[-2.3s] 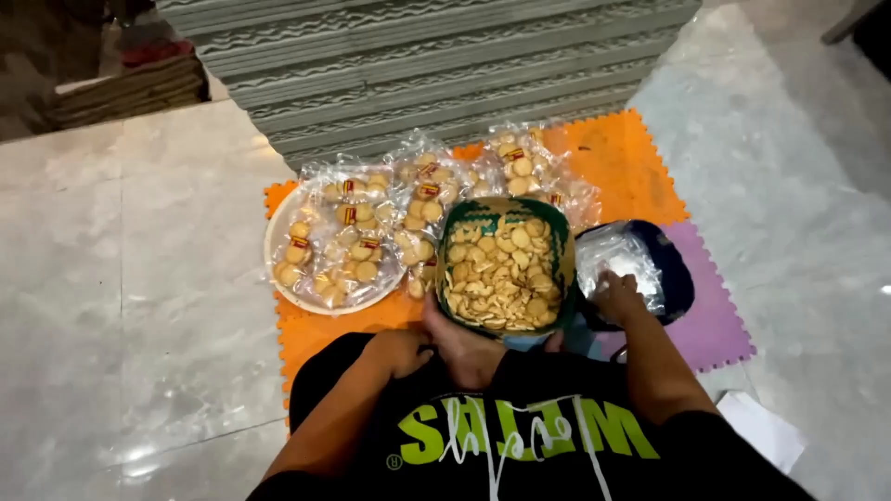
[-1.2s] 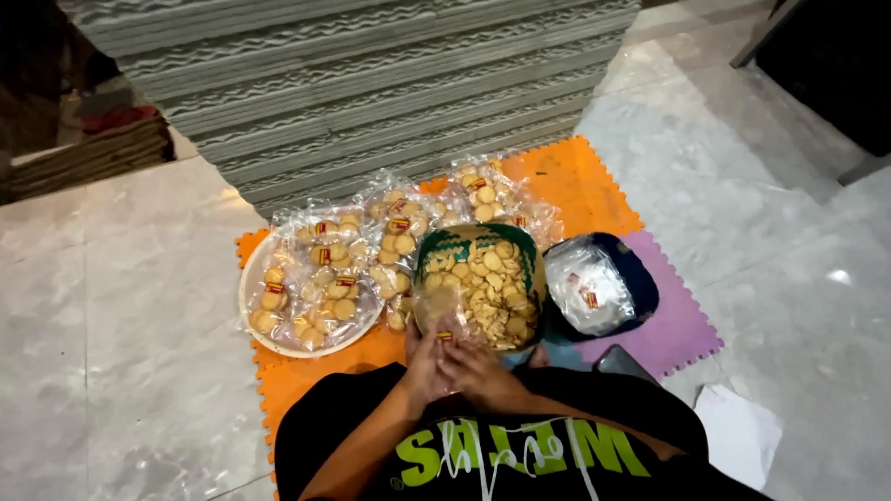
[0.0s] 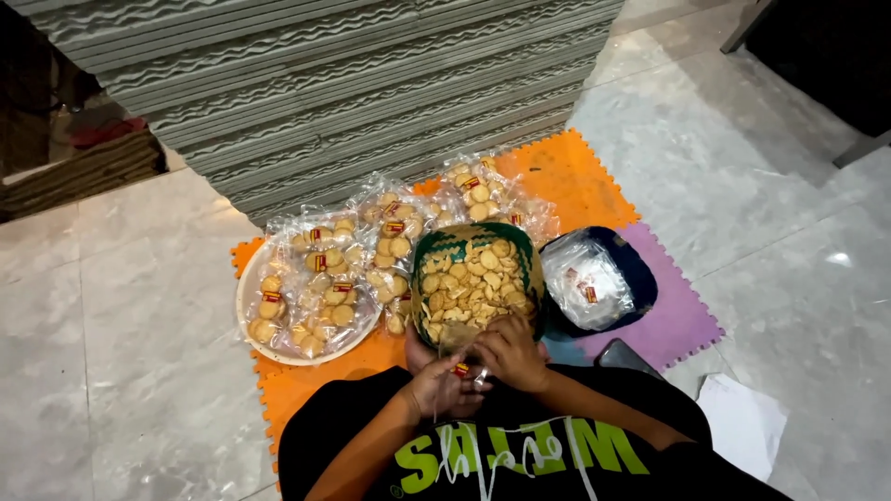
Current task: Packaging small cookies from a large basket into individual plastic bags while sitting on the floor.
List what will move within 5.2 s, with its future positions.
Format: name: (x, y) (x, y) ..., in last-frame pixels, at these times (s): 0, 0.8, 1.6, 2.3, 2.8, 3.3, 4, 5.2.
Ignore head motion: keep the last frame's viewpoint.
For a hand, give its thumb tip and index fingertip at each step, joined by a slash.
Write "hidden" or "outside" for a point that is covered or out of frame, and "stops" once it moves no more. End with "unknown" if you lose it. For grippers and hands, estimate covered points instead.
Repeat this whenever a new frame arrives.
clear plastic bag with red label: (459, 366) (470, 375) (479, 317) (494, 301) (506, 324) (446, 329) (436, 331) (480, 324)
left hand: (458, 357)/(479, 346) (439, 344)/(485, 362) (525, 483)/(521, 477) (588, 485)/(579, 478) (484, 344)/(480, 311) (435, 309)/(447, 321) (403, 299)/(447, 293) (395, 379)/(505, 384)
right hand: (476, 346)/(482, 339) (495, 345)/(495, 345) (521, 307)/(521, 312) (536, 311)/(536, 310) (539, 336)/(536, 329) (506, 280)/(497, 278) (435, 342)/(494, 354) (499, 302)/(505, 299)

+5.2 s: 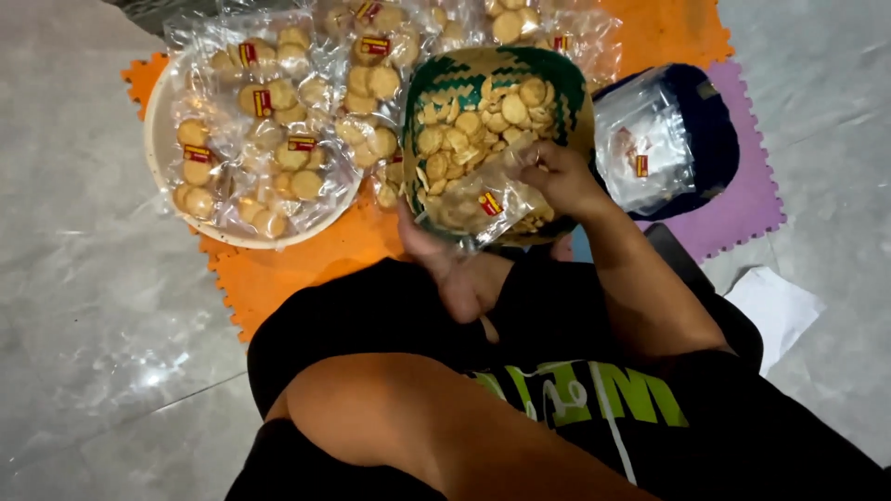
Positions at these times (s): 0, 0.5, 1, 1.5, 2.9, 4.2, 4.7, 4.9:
clear plastic bag with red label: (490, 199) (485, 202) (489, 221) (486, 252) (456, 233) (465, 246) stops
round golden cookie: hidden hidden hidden hidden (564, 152) (508, 198) (506, 194) (500, 201)
left hand: (445, 485)/(631, 463) (437, 451)/(579, 429) (424, 474)/(541, 434) (494, 220)/(515, 227) (431, 179)/(482, 182) (455, 186)/(500, 202) stops
right hand: (519, 174)/(527, 171) (512, 176)/(523, 173) (507, 191)/(511, 187) (499, 235)/(510, 232) (574, 148)/(572, 135) (506, 185)/(505, 171) (512, 186)/(510, 165) (508, 188)/(511, 182)

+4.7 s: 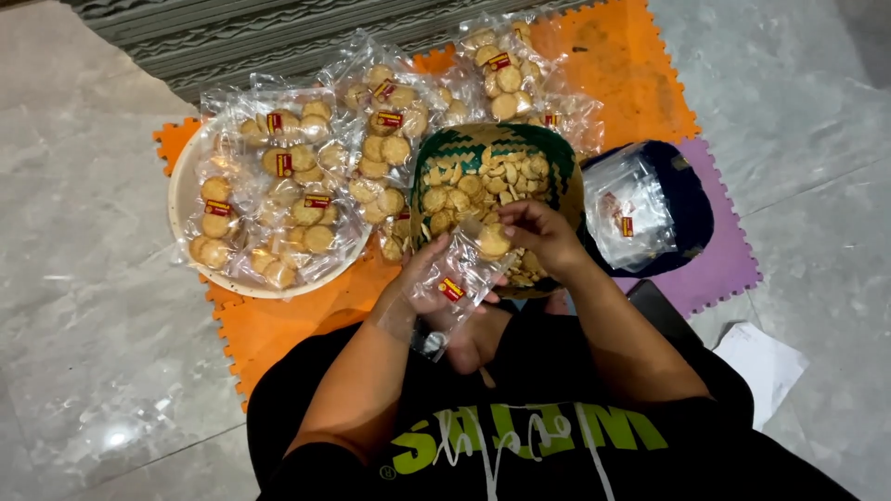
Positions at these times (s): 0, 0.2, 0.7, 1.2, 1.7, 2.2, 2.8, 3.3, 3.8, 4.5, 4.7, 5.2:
clear plastic bag with red label: (454, 285) (454, 285) (450, 283) (452, 284) (469, 206) (474, 224) (480, 224) (477, 219) (483, 217) (440, 188) stops
round golden cookie: (493, 241) (488, 247) (474, 258) (451, 291) (452, 210) (457, 216) (460, 215) (456, 209) (464, 207) (414, 194) stops
round golden cookie: hidden hidden (493, 237) (472, 266) (486, 208) (485, 232) (478, 233) (470, 230) (477, 228) (436, 203) stops
left hand: (444, 232)/(488, 246) (443, 231)/(489, 249) (442, 222)/(493, 246) (441, 227)/(494, 250) (450, 237)/(446, 222) (458, 234)/(454, 237) (461, 234)/(460, 237) (448, 226)/(449, 226) (436, 219)/(443, 218) (394, 208)/(410, 197) (389, 211)/(402, 204) (378, 215)/(398, 198)
right hand: (498, 234)/(497, 215) (495, 236)/(498, 230) (492, 265)/(490, 226) (490, 278)/(491, 257) (512, 230)/(518, 201) (507, 240)/(503, 219) (514, 248)/(502, 232) (521, 247)/(500, 227) (527, 242)/(505, 221) (534, 261)/(532, 247) (536, 253)/(542, 250) (545, 207)/(550, 199)

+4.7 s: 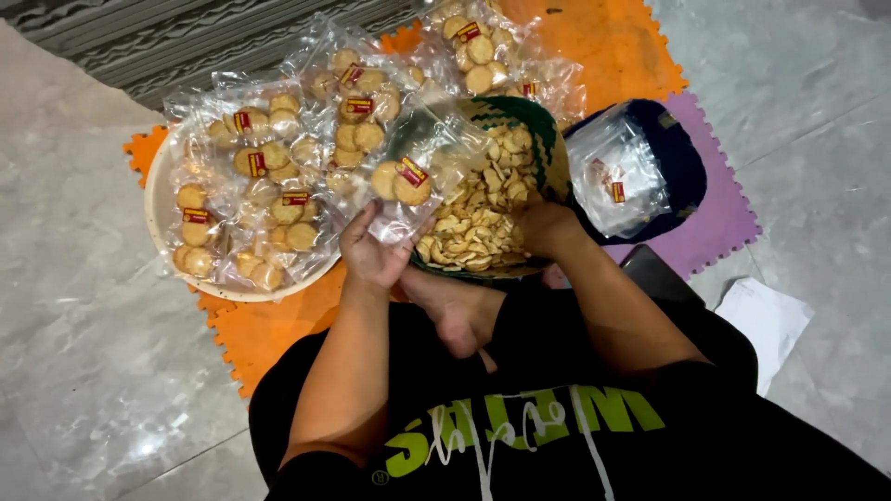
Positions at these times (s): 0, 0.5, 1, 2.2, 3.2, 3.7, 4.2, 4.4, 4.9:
clear plastic bag with red label: (415, 171) (416, 175) (438, 183) (447, 190) (451, 201) (450, 201) (441, 192) (409, 179) (428, 188)
round golden cookie: (387, 180) (385, 184) (406, 192) (410, 196) (420, 203) (419, 201) (410, 194) (385, 187) (399, 192)
round golden cookie: (412, 186) (410, 191) (428, 201) (432, 207) (438, 216) (438, 217) (431, 207) (406, 195) (420, 203)
round golden cookie: hidden hidden hidden (535, 185) (523, 164) (498, 187) (467, 185) (436, 165) (452, 178)
left hand: (367, 204)/(379, 195) (357, 209)/(376, 189) (380, 211)/(403, 200) (383, 208)/(400, 217) (387, 208)/(391, 227) (388, 209)/(393, 236) (383, 203)/(411, 199) (365, 203)/(385, 196) (387, 204)/(393, 211)
right hand: (525, 232)/(531, 228) (529, 184)/(535, 175) (513, 217)/(518, 193) (533, 163)/(539, 165) (521, 183)/(532, 153) (514, 182)/(517, 171) (529, 171)/(521, 148) (501, 214)/(504, 207) (490, 225)/(510, 211)

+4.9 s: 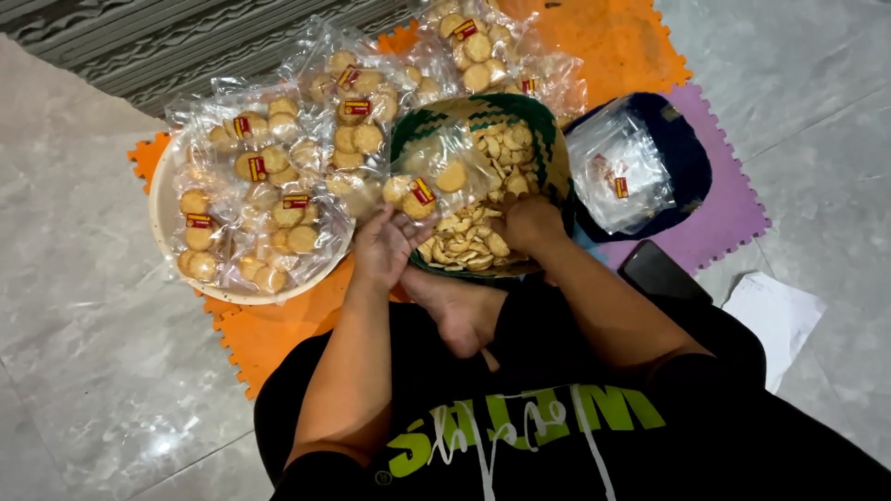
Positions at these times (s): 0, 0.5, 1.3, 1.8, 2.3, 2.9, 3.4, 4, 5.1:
clear plastic bag with red label: (427, 186) (436, 191) (441, 194) (446, 194) (452, 195) (453, 198) (457, 202) (469, 241) (339, 179)
round golden cookie: (398, 191) (406, 196) (410, 197) (417, 197) (425, 196) (425, 196) (430, 200) (442, 269) (367, 218)
round golden cookie: (419, 202) (425, 207) (429, 209) (437, 212) (446, 210) (444, 211) (449, 215) (465, 267) (373, 197)
round golden cookie: (451, 175) (458, 184) (455, 196) (456, 197) (457, 195) (455, 198) (457, 202) hidden hidden
round golden cookie: hidden hidden (487, 183) (482, 175) (485, 177) (482, 185) (479, 199) (476, 235) (338, 175)
left hand: (386, 203)/(392, 210) (397, 209)/(409, 203) (422, 220)/(410, 204) (424, 212)/(421, 198) (431, 218)/(427, 199) (429, 221)/(421, 201) (435, 220)/(429, 199) (451, 255)/(462, 233) (346, 193)/(346, 182)
right hand: (491, 222)/(512, 207) (524, 217)/(529, 218) (500, 177)/(509, 169) (492, 195)/(499, 159) (499, 193)/(501, 166) (494, 191)/(498, 188) (497, 196)/(493, 186) (496, 214)/(488, 196) (517, 205)/(522, 178)

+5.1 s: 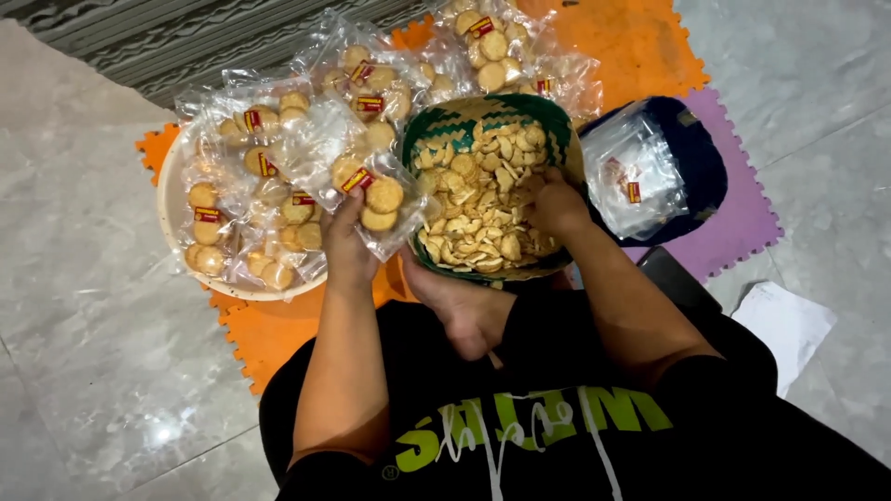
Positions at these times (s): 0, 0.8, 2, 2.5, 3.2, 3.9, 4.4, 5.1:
clear plastic bag with red label: (351, 177) (456, 219) (479, 247) (475, 260) (477, 249) (477, 262) (478, 262) (478, 275)
round golden cookie: (377, 216) (436, 258) (444, 279) (449, 280) (449, 283) (451, 292) (449, 299) (452, 311)
round golden cookie: (384, 195) (457, 252) (466, 278) (468, 278) (470, 280) (472, 289) (468, 294) (472, 308)
round golden cookie: (349, 173) (455, 217) (475, 249) (478, 256) (475, 259) hidden hidden hidden
round golden cookie: hidden (536, 180) (508, 211) (497, 223) (483, 239) (475, 252) (482, 257) (477, 274)
left hand: (358, 191)/(358, 179) (449, 235)/(449, 210) (466, 266)/(469, 238) (471, 271)/(471, 240) (471, 278)/(468, 243) (482, 270)/(483, 240) (484, 271)/(485, 251) (486, 273)/(489, 255)
right hand: (526, 206)/(532, 179) (556, 186)/(549, 169) (516, 209)/(518, 198) (506, 255)/(495, 244) (510, 247)/(506, 223) (510, 258)/(504, 238) (507, 263)/(503, 250) (509, 274)/(495, 264)

